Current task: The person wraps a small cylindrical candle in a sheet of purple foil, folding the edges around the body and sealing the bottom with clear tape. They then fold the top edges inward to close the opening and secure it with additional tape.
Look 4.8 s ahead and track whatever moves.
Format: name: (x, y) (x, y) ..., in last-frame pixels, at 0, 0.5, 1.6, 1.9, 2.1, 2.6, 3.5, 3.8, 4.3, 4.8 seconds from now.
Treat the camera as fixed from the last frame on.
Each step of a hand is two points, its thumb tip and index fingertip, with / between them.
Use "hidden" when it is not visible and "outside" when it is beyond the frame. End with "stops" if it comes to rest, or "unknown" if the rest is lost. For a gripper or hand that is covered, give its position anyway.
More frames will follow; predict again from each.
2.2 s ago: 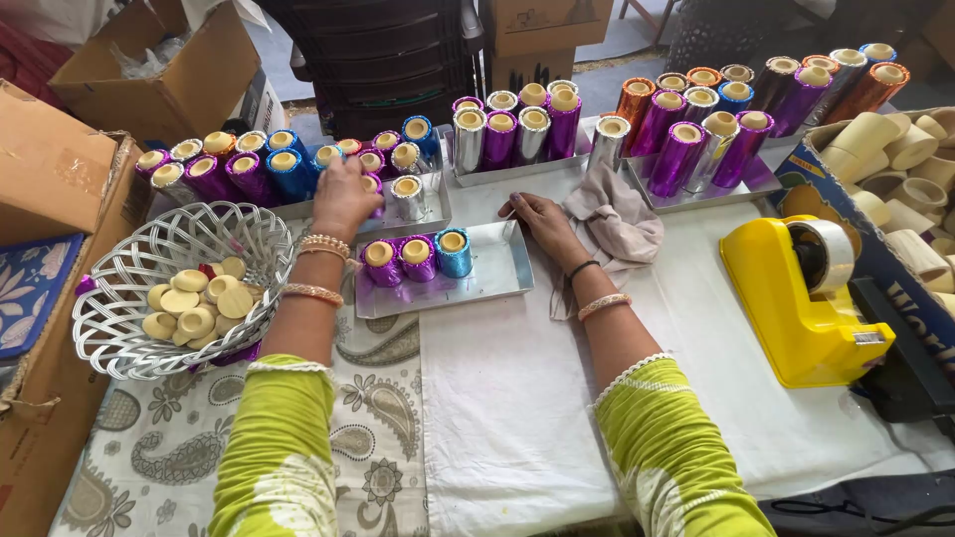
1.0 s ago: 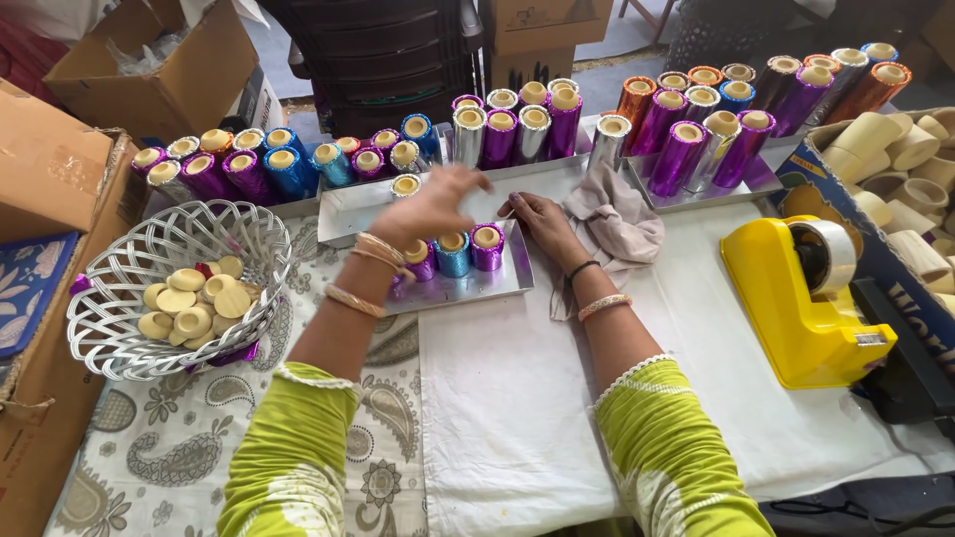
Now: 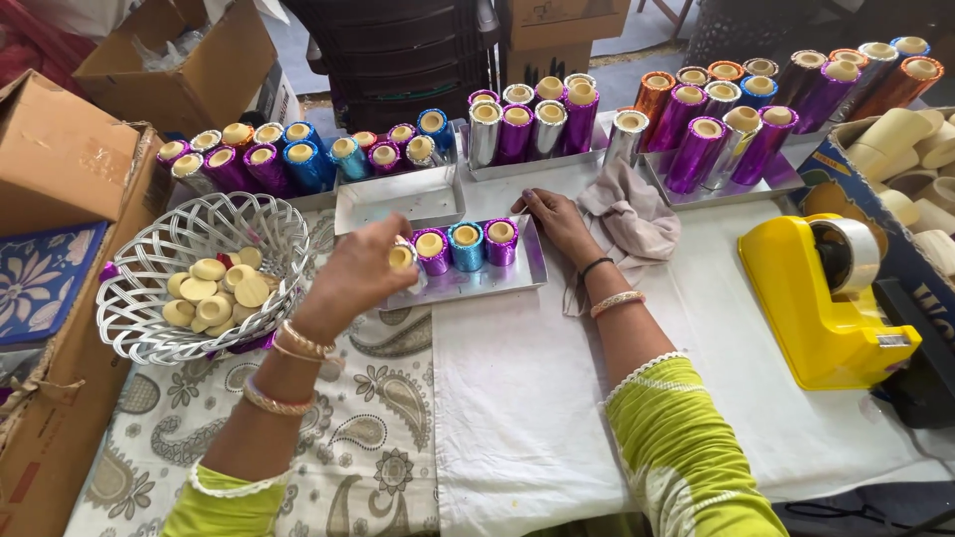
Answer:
short silver foil-wrapped candle: (400, 261) (413, 283) (349, 233) stops
deep grey metal tray: (397, 201) (397, 201) (365, 149) (291, 264) (325, 357) (346, 371) outside (12, 311) hidden hidden
shallow shiny metal tray: (460, 274) (460, 274) (457, 273) (454, 246) (425, 232) (400, 228) (392, 235) stops
tall silver foil-wrapped candle: (625, 139) (625, 139) (625, 139) (625, 139) (625, 139) (625, 139) (625, 139) (625, 139) (628, 137) (716, 133)
left hand: (416, 271)/(408, 239) (423, 292)/(415, 259) (330, 213)/(340, 202) (257, 327)/(278, 314) (282, 401)/(303, 384) (307, 430)/(322, 408) outside unknown
right hand: (525, 192)/(516, 213) (525, 194)/(516, 213) (524, 212)/(519, 221) (510, 191)/(503, 199) (500, 179)/(496, 185) (478, 189)/(491, 172) (533, 168)/(534, 166) (614, 129)/(616, 127) (607, 145)/(638, 98) (696, 119)/(752, 56)

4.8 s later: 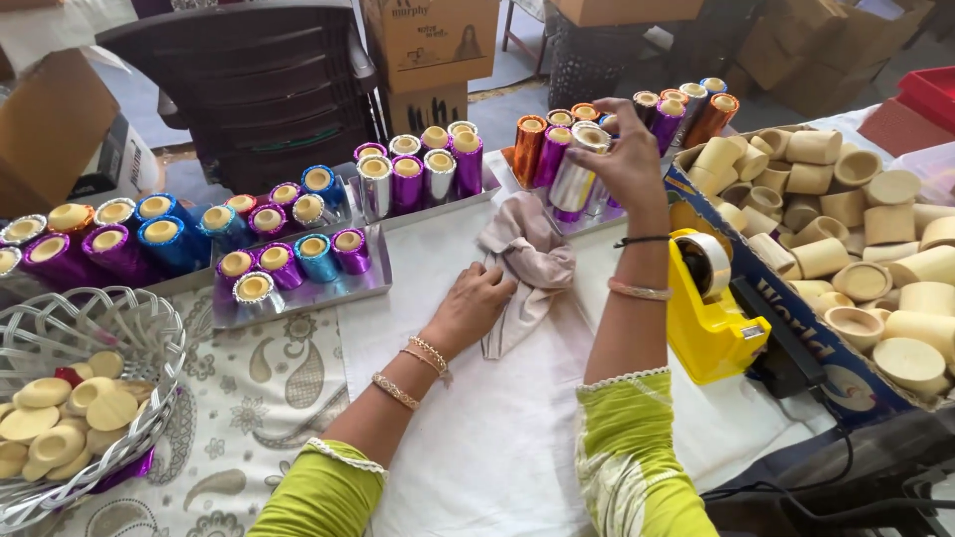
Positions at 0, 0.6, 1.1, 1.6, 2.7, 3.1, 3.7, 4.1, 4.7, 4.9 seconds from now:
tall silver foil-wrapped candle: (577, 169) (594, 187) (577, 196) (571, 194) (565, 187) stops
pale pink cloth: (527, 254) (511, 262) (510, 262) (509, 260) (499, 265) (497, 265) (485, 287) (477, 234) (464, 238) (468, 244)
left hand: (507, 298)/(509, 289) (510, 314)/(503, 312) (511, 314)/(506, 308) (510, 314)/(508, 308) (510, 315)/(504, 311) (509, 313)/(502, 311) (480, 315)/(476, 293) (472, 353)/(472, 309) (478, 446)/(482, 376) (408, 525)/(429, 477)
right hand: (562, 154)/(594, 102) (584, 177)/(614, 135) (575, 180)/(607, 141) (562, 191)/(580, 151) (582, 139)/(606, 137) (556, 149)/(588, 128) (467, 259)/(457, 238) (458, 215)/(457, 195) (437, 234)/(427, 206) (440, 229)/(440, 197)

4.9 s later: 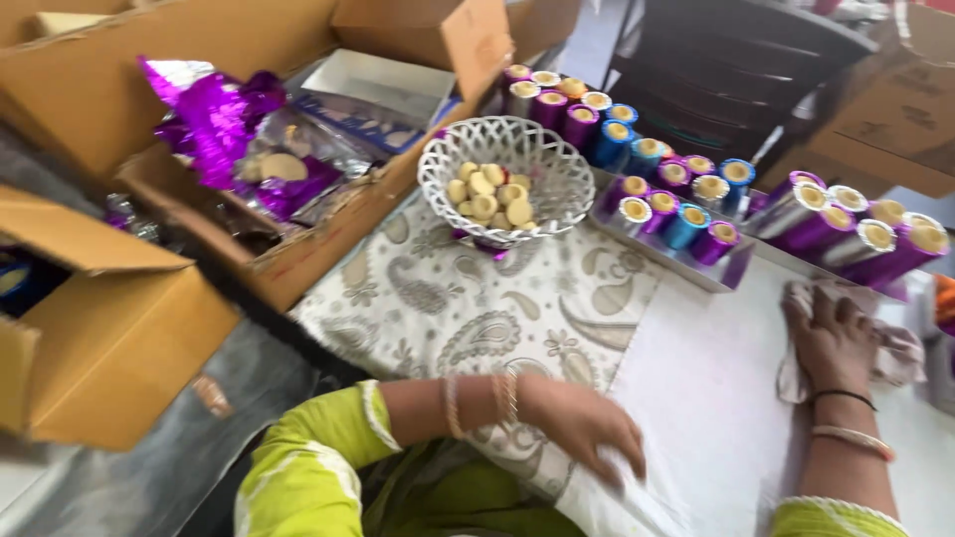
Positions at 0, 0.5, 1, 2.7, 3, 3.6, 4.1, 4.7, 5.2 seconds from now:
pale pink cloth: (851, 346) (841, 347) (855, 360) outside outside (890, 346) (812, 299) (803, 304) (803, 299)
small cream cylindrical candle: hidden hidden hidden outside outside (716, 338) (699, 335) (688, 357) (693, 322)
left hand: (614, 487)/(646, 475) (392, 187)/(382, 200) (455, 200)/(447, 201) outside (789, 328)/(774, 357) (752, 355)/(752, 324) (726, 361)/(734, 342) (713, 350)/(710, 352) (733, 348)/(735, 309)
right hand: (786, 309)/(811, 285) (781, 313)/(806, 293) (782, 335)/(773, 309) outside outside (813, 340)/(830, 319) (750, 327)/(762, 306) (749, 334)/(748, 312) (744, 318)/(750, 302)

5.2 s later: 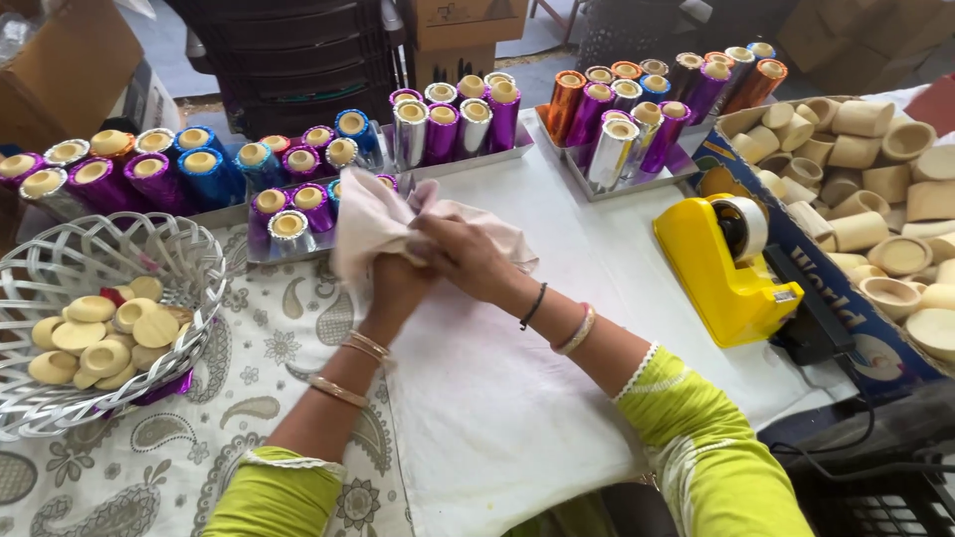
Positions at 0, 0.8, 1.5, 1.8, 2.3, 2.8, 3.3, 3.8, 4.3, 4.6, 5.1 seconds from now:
pale pink cloth: (406, 228) (423, 145) (457, 286) (456, 223) (503, 226) (605, 231) stops
small cream cylindrical candle: (416, 257) (395, 232) (428, 229) (418, 223) (453, 252) (440, 251) (428, 263) stops
left hand: (448, 261)/(426, 230) (376, 214)/(385, 205) (450, 244)/(422, 199) (445, 239)/(409, 194) (474, 275)/(455, 229) (466, 268)/(433, 214) (423, 313)/(399, 261) (217, 420)/(214, 418) outside outside outside
right hand: (415, 249)/(412, 231) (468, 194)/(461, 187) (449, 213)/(418, 226) (455, 199)/(449, 208) (478, 190)/(507, 201) (488, 220)/(507, 229) (477, 225)/(488, 220) (479, 229)/(495, 222) (479, 231)/(496, 225) (480, 232)/(497, 227) (481, 223)/(497, 222)

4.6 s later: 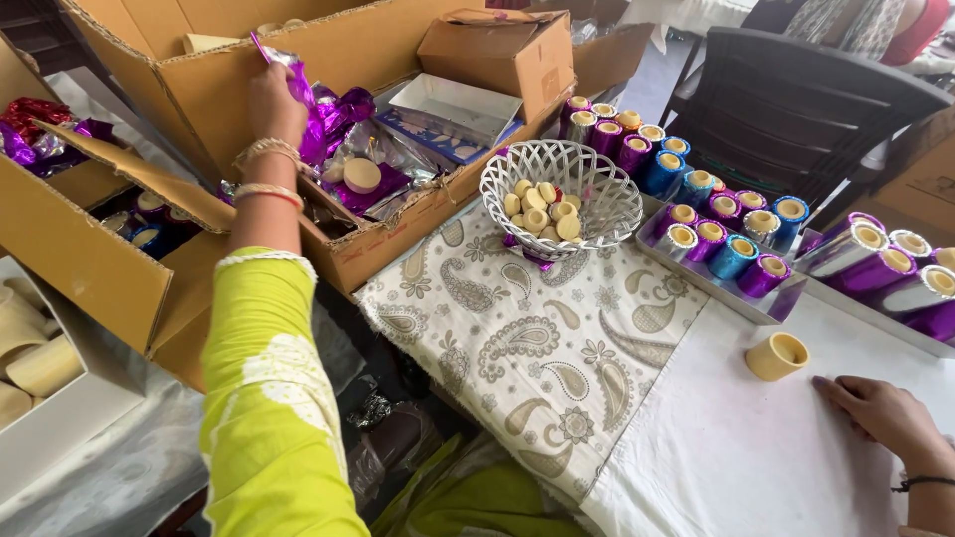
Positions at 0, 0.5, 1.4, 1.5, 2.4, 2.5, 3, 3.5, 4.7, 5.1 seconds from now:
purple and silver foil sheet: (304, 101) (358, 115) (888, 330) (898, 337) (809, 323) (817, 326) (815, 321) (805, 331) (806, 335) (815, 334)
left hand: (290, 99)/(287, 77) (348, 107)/(356, 90) (799, 305)/(844, 306) (801, 359)/(846, 375) (769, 292)/(787, 267) (774, 291)/(798, 266) (770, 283)/(796, 256) (780, 312)/(800, 277) (770, 276)/(771, 277) (767, 276)/(774, 244)
right hand: (814, 387)/(833, 400) (824, 380)/(838, 396) (939, 333)/(925, 329) outside/(954, 331) (848, 341)/(855, 334) (869, 341)/(883, 326) (858, 323)/(862, 326) (841, 322)/(848, 303) (893, 324)/(898, 326) (931, 329)/(933, 318)

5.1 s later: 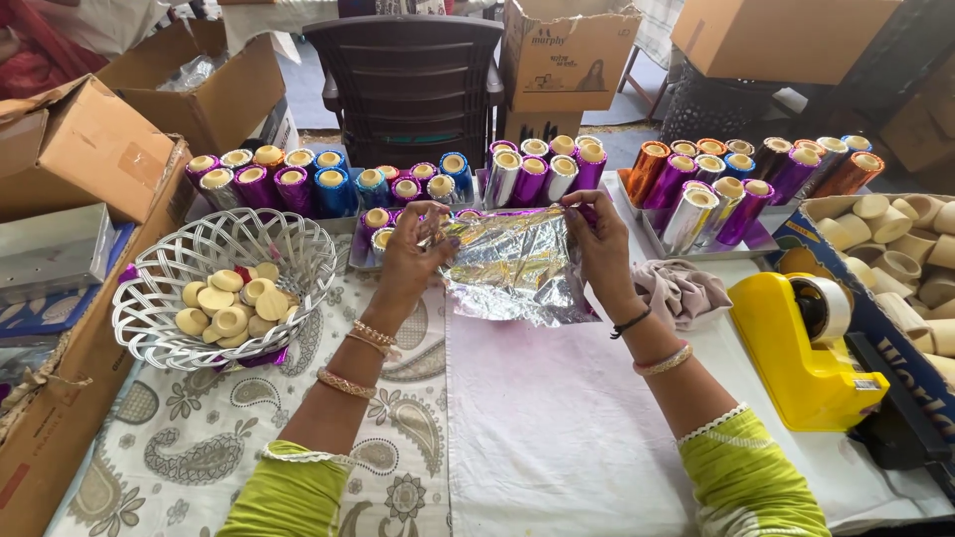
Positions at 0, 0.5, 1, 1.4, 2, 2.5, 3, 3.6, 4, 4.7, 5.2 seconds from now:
small cream cylindrical candle: (514, 296) (514, 296) (514, 296) (514, 296) (514, 296) (514, 296) (514, 296) (514, 296) (514, 296) (530, 299) (568, 273)
purple and silver foil sheet: (512, 265) (511, 266) (514, 331) (508, 319) (512, 308) (501, 337) (483, 296) (497, 334) (506, 344) stops
left hand: (459, 239)/(447, 211) (431, 232)/(426, 217) (511, 283)/(498, 247) (485, 267)/(482, 264) (483, 260)/(479, 264) (488, 269)/(487, 263) (433, 228)/(433, 239) (487, 317)/(472, 322) (484, 362)/(481, 335) (491, 361)/(517, 326) (474, 313)/(458, 259)
right hand: (568, 210)/(564, 202) (585, 203)/(573, 213) (523, 247)/(518, 248) (547, 231)/(554, 232) (542, 234)/(539, 242) (520, 261)/(520, 265) (525, 266)/(518, 270) (551, 336)/(535, 333) (551, 306)/(533, 280) (536, 316)/(515, 268) (564, 296)/(558, 252)

